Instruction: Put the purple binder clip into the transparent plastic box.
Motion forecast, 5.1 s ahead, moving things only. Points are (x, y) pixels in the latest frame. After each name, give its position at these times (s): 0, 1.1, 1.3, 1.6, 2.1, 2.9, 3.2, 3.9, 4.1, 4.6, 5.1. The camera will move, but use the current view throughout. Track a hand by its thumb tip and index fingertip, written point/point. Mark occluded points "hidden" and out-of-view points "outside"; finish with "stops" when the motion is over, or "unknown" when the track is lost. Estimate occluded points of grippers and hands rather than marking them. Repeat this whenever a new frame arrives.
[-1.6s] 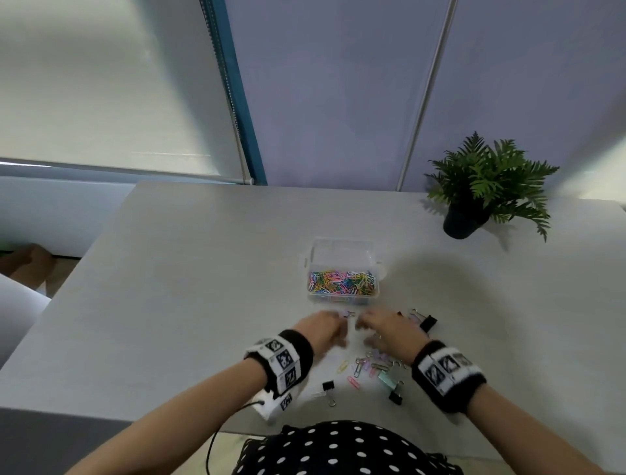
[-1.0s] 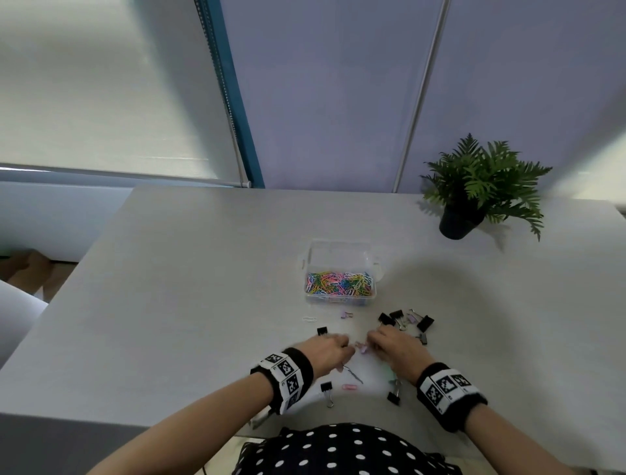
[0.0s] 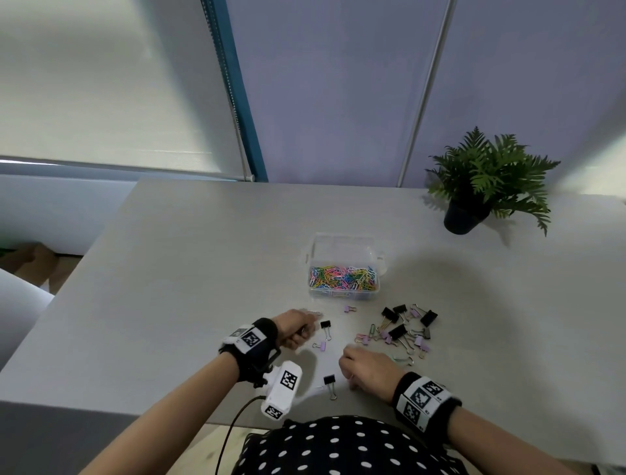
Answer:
left hand: (319, 315)/(311, 329) (315, 279)/(327, 270) (311, 272)/(322, 261) (324, 358)/(323, 363) (320, 365)/(324, 364) (319, 351)/(332, 350) (329, 353)/(334, 355) (304, 302)/(310, 299) (310, 309)/(316, 308) (321, 287)/(325, 288) (368, 338)/(389, 318)
right hand: (353, 374)/(350, 374) (361, 271)/(355, 261) (371, 291)/(360, 284) (396, 362)/(391, 353) (402, 348)/(404, 337) (376, 335)/(374, 324) (379, 325)/(377, 320) (362, 338)/(366, 332) (360, 339)/(360, 337) (365, 280)/(360, 281) (401, 321)/(395, 293)

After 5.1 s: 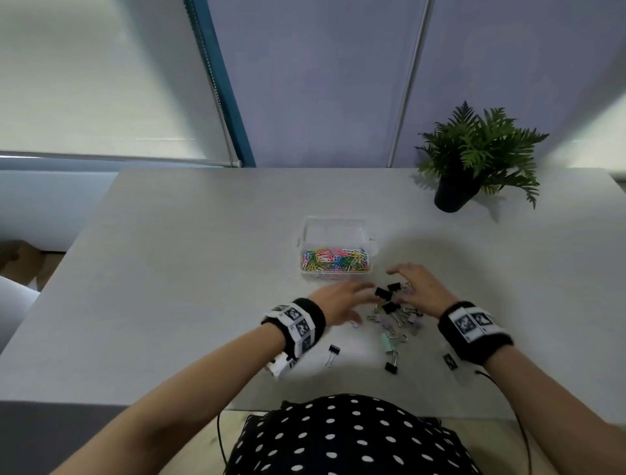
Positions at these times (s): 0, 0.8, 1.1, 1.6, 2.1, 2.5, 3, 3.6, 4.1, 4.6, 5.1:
mint green binder clip: (386, 343) (386, 343) (386, 343) (386, 343) (386, 343) (332, 342) (348, 314) (366, 283) (335, 227) (327, 229) (327, 229)
small black binder clip: (312, 308) (299, 310) hidden hidden hidden hidden hidden (293, 312) stops
large black binder clip: hidden (311, 312) (306, 316) (306, 316) (306, 316) (312, 306) (319, 295) (315, 217) (346, 227) stops
large black binder clip: hidden (381, 310) (367, 301) (367, 301) (367, 301) (367, 301) (367, 301) (367, 301) (367, 301) (352, 310) (342, 268)
small black binder clip: (391, 368) (391, 368) (391, 368) (392, 367) (392, 322) stops
left hand: (362, 318)/(382, 297) (311, 350)/(329, 340) (306, 300)/(322, 298) (335, 305)/(351, 291) (326, 303)/(329, 300) (315, 302)/(317, 300) (312, 299)/(321, 281) (324, 223)/(319, 217) (340, 264)/(338, 268) (312, 294)/(331, 278) (319, 247)/(317, 248)
right hand: (394, 299)/(388, 273) (372, 326)/(372, 309) (394, 299)/(390, 296) (392, 367)/(395, 324) (329, 351)/(315, 327) (334, 346)/(325, 333) (342, 337)/(339, 320) (368, 281)/(364, 278) (356, 224)/(353, 218) (361, 323)/(346, 307) (352, 257)/(352, 249)

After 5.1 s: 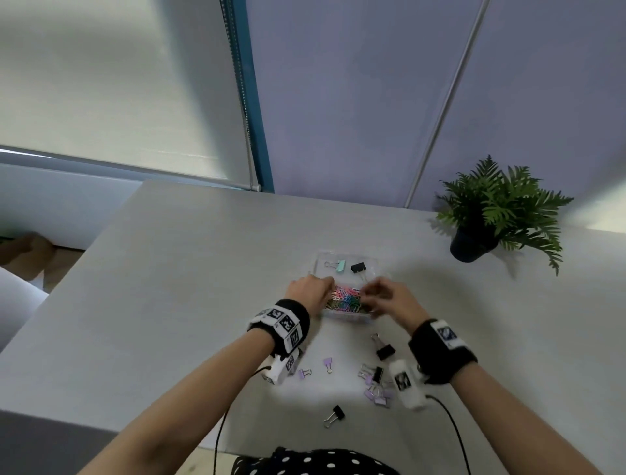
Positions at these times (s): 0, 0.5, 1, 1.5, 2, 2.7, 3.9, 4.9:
small black binder clip: (296, 351) (296, 351) (304, 355) (306, 355) (295, 335) hidden (324, 271) (324, 271)
large black binder clip: (352, 312) (347, 278) (347, 278) (347, 278) (347, 278) hidden hidden hidden
black binder clip: (385, 352) (385, 352) (379, 363) (385, 364) (370, 275) (349, 270) (349, 270) hidden
small black binder clip: (408, 401) (408, 401) (408, 401) (408, 401) (408, 401) (398, 398) (368, 275) hidden
black binder clip: (378, 374) (378, 374) (378, 374) (378, 374) (378, 374) (378, 374) (378, 374) (364, 392)
left hand: (330, 286)/(328, 286) (291, 334)/(297, 307) (308, 371)/(311, 346) (310, 363)/(307, 341) (298, 342)/(304, 344) (324, 257)/(330, 256) (294, 358)/(303, 353) (333, 268)/(330, 264)
right hand: (363, 302)/(364, 294) (378, 289)/(371, 283) (384, 387)/(372, 353) (382, 369)/(377, 353) (374, 276)/(365, 273) (397, 425)/(389, 383) (364, 264)/(362, 259) (360, 385)/(351, 366)

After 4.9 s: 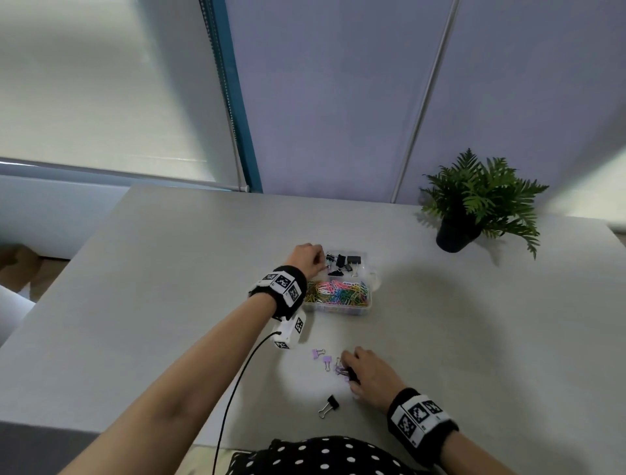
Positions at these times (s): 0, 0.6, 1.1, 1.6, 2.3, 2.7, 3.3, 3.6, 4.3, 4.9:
black binder clip: (352, 374) (359, 370) (360, 369) (364, 364) (370, 335) (366, 272) (360, 273) (360, 273) (360, 273) hidden
purple binder clip: (359, 390) (359, 390) (359, 390) (359, 390) (359, 390) (359, 390) (359, 390) (353, 384) (343, 383) (335, 389)
purple binder clip: hidden (337, 370) (337, 370) (337, 370) (337, 370) (337, 370) (337, 370) hidden hidden (364, 278)
left hand: (323, 263)/(320, 259) (320, 362)/(340, 348) (317, 363)/(328, 359) (307, 359)/(316, 356) (309, 350)/(311, 344) (325, 267)/(328, 264) (337, 348)/(341, 344) (328, 428)/(344, 398) (342, 392)/(345, 366) (325, 376)/(330, 376)
right hand: (352, 375)/(344, 357) (357, 373)/(351, 361) (359, 369)/(350, 359) (365, 369)/(354, 357) (369, 335)/(364, 328) (359, 264)/(358, 263) (369, 323)/(359, 319) (347, 387)/(347, 373) (378, 414)/(368, 381) (364, 275)/(364, 270)

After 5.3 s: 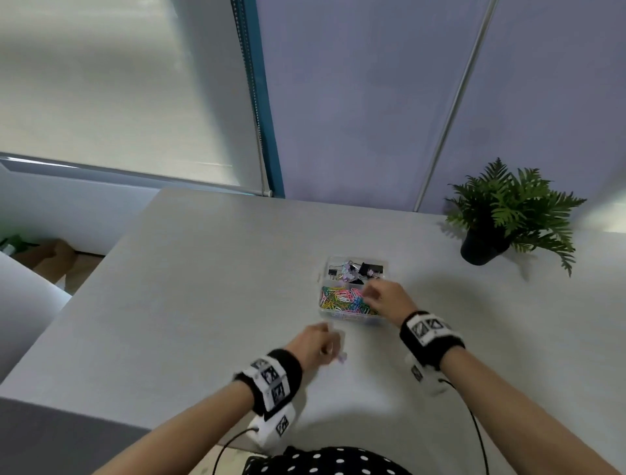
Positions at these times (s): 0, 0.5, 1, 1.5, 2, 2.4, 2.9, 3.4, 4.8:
transparent plastic box: (353, 290) (365, 317) (354, 339) (355, 339) (353, 339) (353, 338) (351, 338) (351, 337) (338, 362)
purple binder clip: (341, 357) (355, 303) hidden hidden hidden hidden hidden hidden hidden
left hand: (333, 349)/(333, 348) (354, 290)/(356, 288) (320, 323)/(314, 323) (318, 326)/(312, 329) (316, 326)/(310, 330) (316, 326)/(311, 330) (315, 325)/(311, 326) (316, 326)/(311, 328) (294, 338)/(298, 329)
right hand: (364, 299)/(363, 295) (374, 349)/(358, 343) (376, 380)/(372, 369) (390, 363)/(376, 366) (362, 371)/(342, 363) (360, 365)/(339, 359) (361, 362)/(342, 364) (348, 361)/(340, 365) (366, 376)/(358, 362)

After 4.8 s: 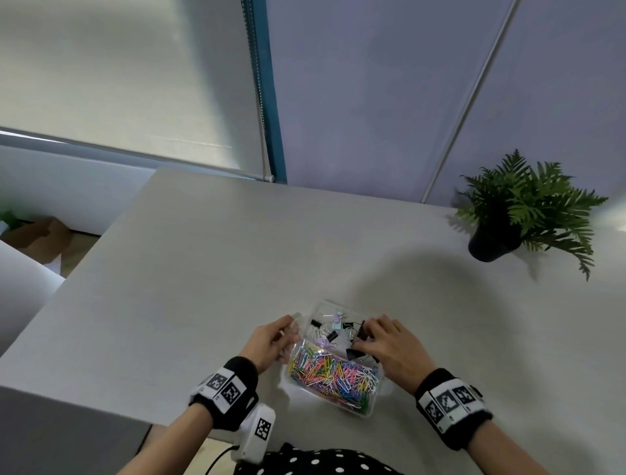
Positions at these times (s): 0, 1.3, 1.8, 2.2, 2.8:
transparent plastic box: (338, 359) (346, 345) (352, 327) (357, 317) (358, 313)
left hand: (293, 333)/(298, 323) (304, 329)/(305, 328) (314, 310)/(310, 313) (313, 306)/(313, 303) (315, 300)/(316, 296)
right hand: (367, 375)/(360, 360) (369, 372)/(375, 360) (388, 334)/(394, 327) (391, 324)/(395, 319) (394, 320)/(397, 316)

